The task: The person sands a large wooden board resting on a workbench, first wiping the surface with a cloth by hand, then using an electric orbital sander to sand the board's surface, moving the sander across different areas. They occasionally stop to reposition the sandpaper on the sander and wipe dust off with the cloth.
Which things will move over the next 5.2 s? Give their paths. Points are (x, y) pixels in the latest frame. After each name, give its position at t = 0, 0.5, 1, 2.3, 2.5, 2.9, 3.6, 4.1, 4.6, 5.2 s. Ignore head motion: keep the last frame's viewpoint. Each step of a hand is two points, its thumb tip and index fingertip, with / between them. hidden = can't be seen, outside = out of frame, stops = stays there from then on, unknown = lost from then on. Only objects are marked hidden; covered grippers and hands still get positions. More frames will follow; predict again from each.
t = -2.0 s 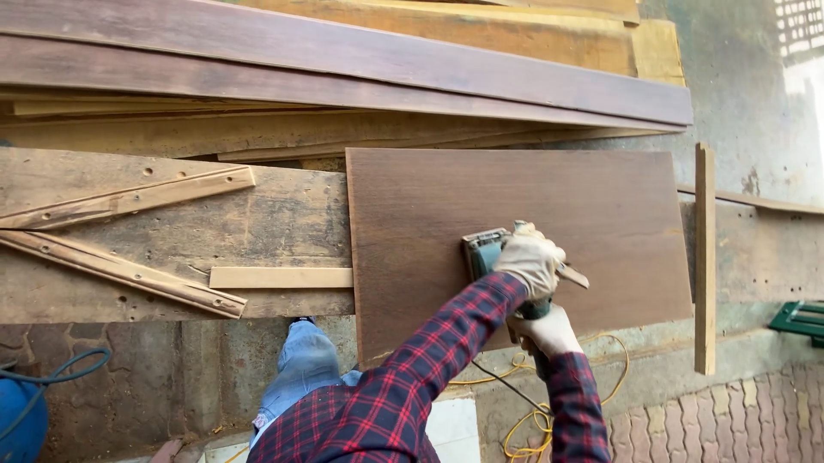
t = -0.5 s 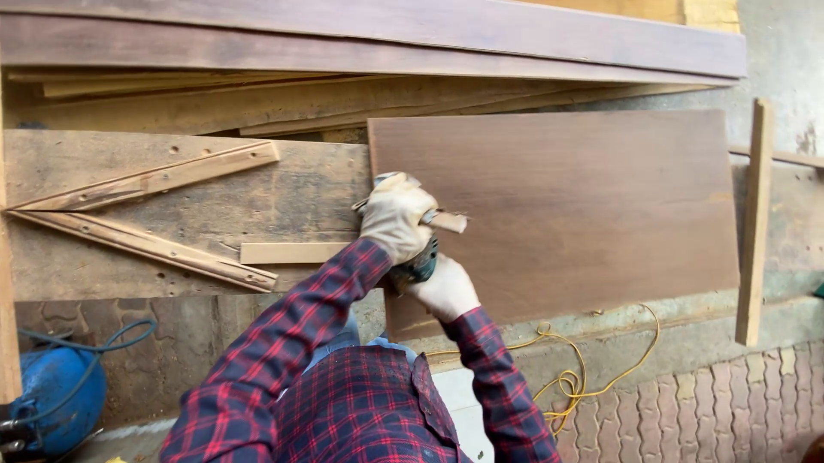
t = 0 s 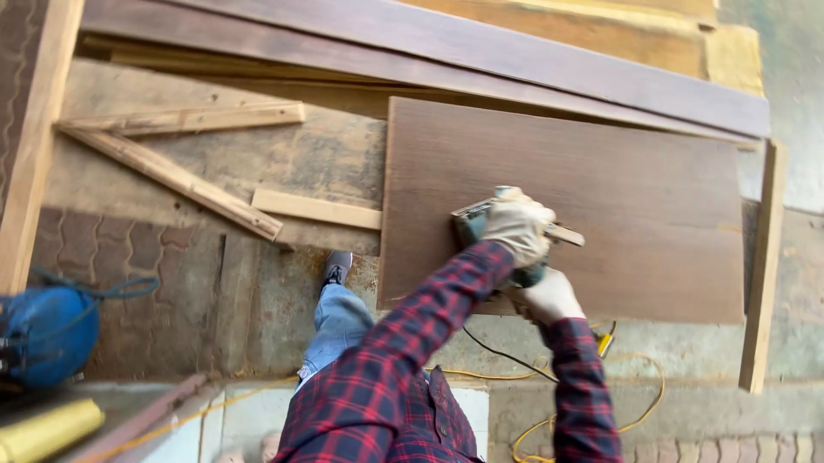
teal electric orbital sander: (502, 242) (495, 256) (504, 273) (465, 214) (433, 212) (486, 214) (603, 209) (472, 214) (487, 207) (534, 197)
worn folded sandpaper sheet: (560, 234) (518, 231) (522, 249) (495, 169) (440, 157) (522, 171) (671, 179) (503, 167) (526, 169) (586, 156)
left hand: (545, 234)/(543, 228) (503, 232)/(502, 222) (515, 251)/(507, 247) (492, 176)/(475, 180) (450, 165)/(424, 175) (517, 179)/(499, 182) (654, 185)/(643, 181) (499, 173)/(480, 179) (519, 174)/(500, 174) (571, 163)/(558, 167)
right hand: (507, 288)/(518, 298) (507, 284)/(514, 266) (525, 296)/(528, 277) (505, 233)/(520, 223) (462, 236)/(478, 226) (528, 231)/(542, 221) (639, 237)/(651, 233) (509, 234)/(521, 225) (529, 225)/(542, 215) (573, 221)/(584, 215)

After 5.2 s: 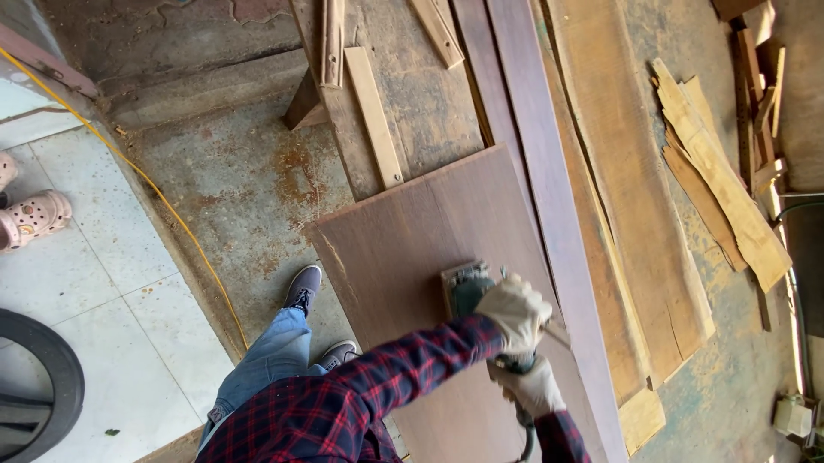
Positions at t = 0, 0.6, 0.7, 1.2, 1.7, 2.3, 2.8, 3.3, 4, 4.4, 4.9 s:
teal electric orbital sander: (489, 319) (485, 215) (489, 240) (502, 385) (452, 318) (423, 259) (468, 374) (454, 384) (337, 228) (417, 322) (468, 362)
worn folded sandpaper sheet: (554, 332) (544, 200) (552, 234) (564, 417) (511, 337) (472, 246) (526, 411) (507, 417) (365, 198) (469, 334) (529, 393)
left hand: (540, 325)/(530, 318) (536, 198)/(517, 193) (545, 234)/(524, 226) (550, 406)/(543, 397) (500, 333)/(487, 320) (462, 244)/(447, 240) (512, 397)/(504, 389) (490, 409)/(488, 397) (356, 202)/(353, 193) (456, 327)/(454, 315) (513, 378)/(517, 371)
right hand: (490, 367)/(498, 374) (480, 262)/(492, 263) (485, 287)/(495, 288) (503, 438)/(511, 444) (456, 373)/(469, 378) (417, 305)/(433, 311) (468, 432)/(480, 437) (450, 418)/(462, 424) (321, 270)/(350, 266) (413, 369)/(423, 365) (453, 407)/(462, 408)

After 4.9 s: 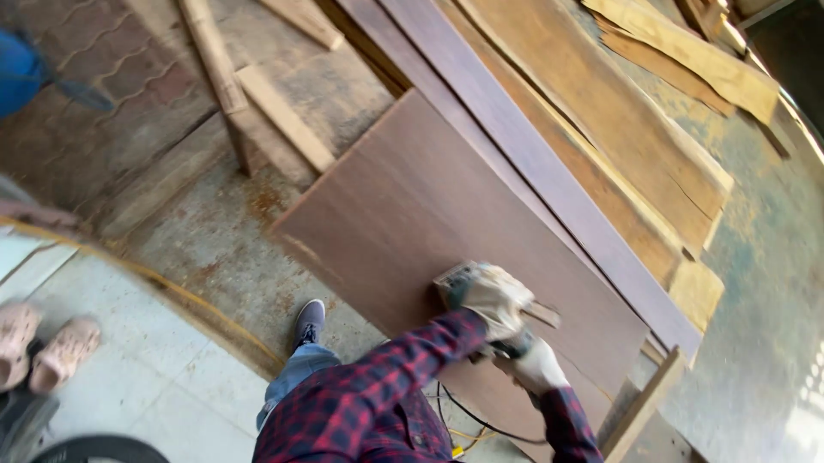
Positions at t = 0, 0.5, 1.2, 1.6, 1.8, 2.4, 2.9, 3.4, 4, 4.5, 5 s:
teal electric orbital sander: (487, 316) (483, 273) (676, 434) (699, 431) (708, 427) outside outside stops
worn folded sandpaper sheet: (541, 314) (468, 236) (505, 352) (506, 356) (506, 353) (508, 356) (516, 385) (284, 269) (268, 246) (315, 250) (346, 272)
large dark brown wooden board: (470, 283) (470, 283) (470, 283) (470, 283) (470, 283) (470, 283) (470, 283) (506, 315) (447, 309) (503, 310) (557, 377)
left hand: (521, 308)/(522, 301) (470, 237)/(466, 231) (492, 369)/(514, 355) (491, 381)/(523, 360) (493, 379)/(523, 359) (498, 379)/(524, 361) (506, 383)/(500, 381) (279, 278)/(264, 287) (263, 266)/(259, 248) (314, 242)/(296, 245) (341, 269)/(333, 268)
right hand: (494, 360)/(504, 358) (455, 307)/(451, 305) (631, 456)/outside (662, 453)/(664, 459) (672, 447)/(671, 452) outside outside/(658, 450) outside outside outside outside

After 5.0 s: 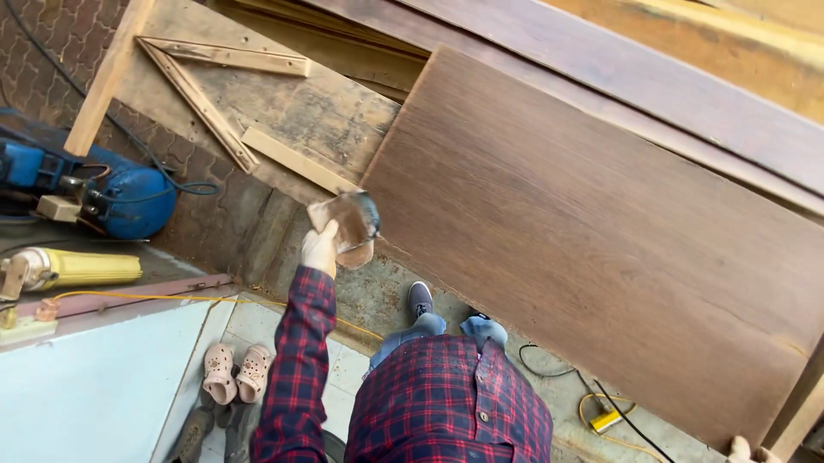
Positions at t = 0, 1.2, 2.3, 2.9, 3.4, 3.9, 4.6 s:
teal electric orbital sander: outside outside outside (688, 380) (724, 403) (734, 416) (584, 339)
worn folded sandpaper sheet: (346, 226) (286, 210) outside (710, 346) (747, 372) (758, 388) (613, 307)
large dark brown wooden board: (592, 251) (487, 183) (506, 219) stops
left hand: (338, 225)/(337, 227) (276, 215)/(270, 227) (815, 297)/(823, 288) (679, 346)/(689, 334) (719, 376)/(722, 359) (729, 388)/(731, 372) (591, 311)/(590, 300)
right hand: (738, 426)/(744, 429) (697, 357)/(721, 362) (809, 433)/(818, 429) (707, 415)/(711, 388) (749, 437)/(742, 406) (768, 450)/(758, 421) (608, 371)/(610, 342)

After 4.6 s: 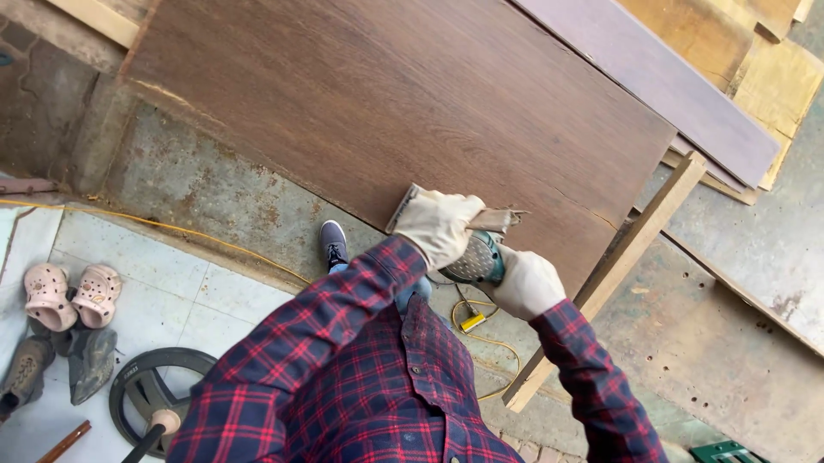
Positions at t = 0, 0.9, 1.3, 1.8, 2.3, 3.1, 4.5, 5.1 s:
teal electric orbital sander: (463, 251) (523, 272) (464, 222) (426, 197) (481, 229) (348, 156) (497, 240) (464, 237)
worn folded sandpaper sheet: (493, 220) (564, 257) (482, 185) (426, 147) (485, 201) (305, 87) (524, 206) (504, 196)
left hand: (473, 222)/(474, 212) (542, 249)/(537, 245) (458, 185)/(457, 179) (403, 150)/(404, 138) (459, 201)/(460, 191) (278, 90)/(272, 87) (497, 200)/(497, 193) (480, 188)/(481, 179)
right hand: (481, 284)/(488, 259) (542, 316)/(544, 295) (466, 260)/(475, 235) (418, 231)/(429, 205) (470, 271)/(477, 250) (309, 194)/(332, 172) (486, 279)/(497, 257) (454, 271)/(475, 255)

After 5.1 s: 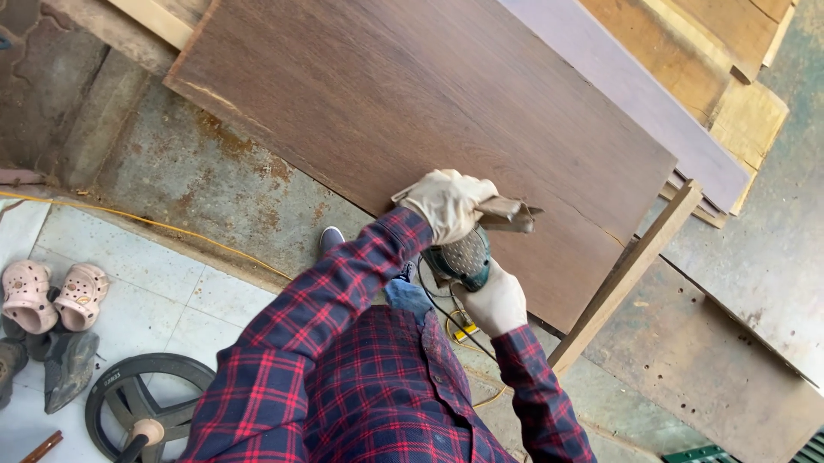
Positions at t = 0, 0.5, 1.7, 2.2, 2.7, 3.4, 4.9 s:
teal electric orbital sander: (457, 251) (521, 285) (547, 305) (526, 296) (443, 258) (539, 311) (576, 275)
worn folded sandpaper sheet: (506, 213) (595, 295) (614, 312) (593, 305) (490, 232) (610, 319) (644, 264)
left hand: (483, 205)/(484, 196) (573, 274)/(572, 270) (594, 294)/(596, 291) (570, 287)/(574, 282) (485, 225)/(486, 220) (591, 303)/(591, 298) (625, 250)/(625, 246)
right hand: (455, 284)/(474, 269) (509, 335)/(523, 338) (527, 341)/(545, 337) (506, 331)/(525, 327) (420, 291)/(445, 283) (518, 349)/(537, 340) (566, 315)/(578, 304)

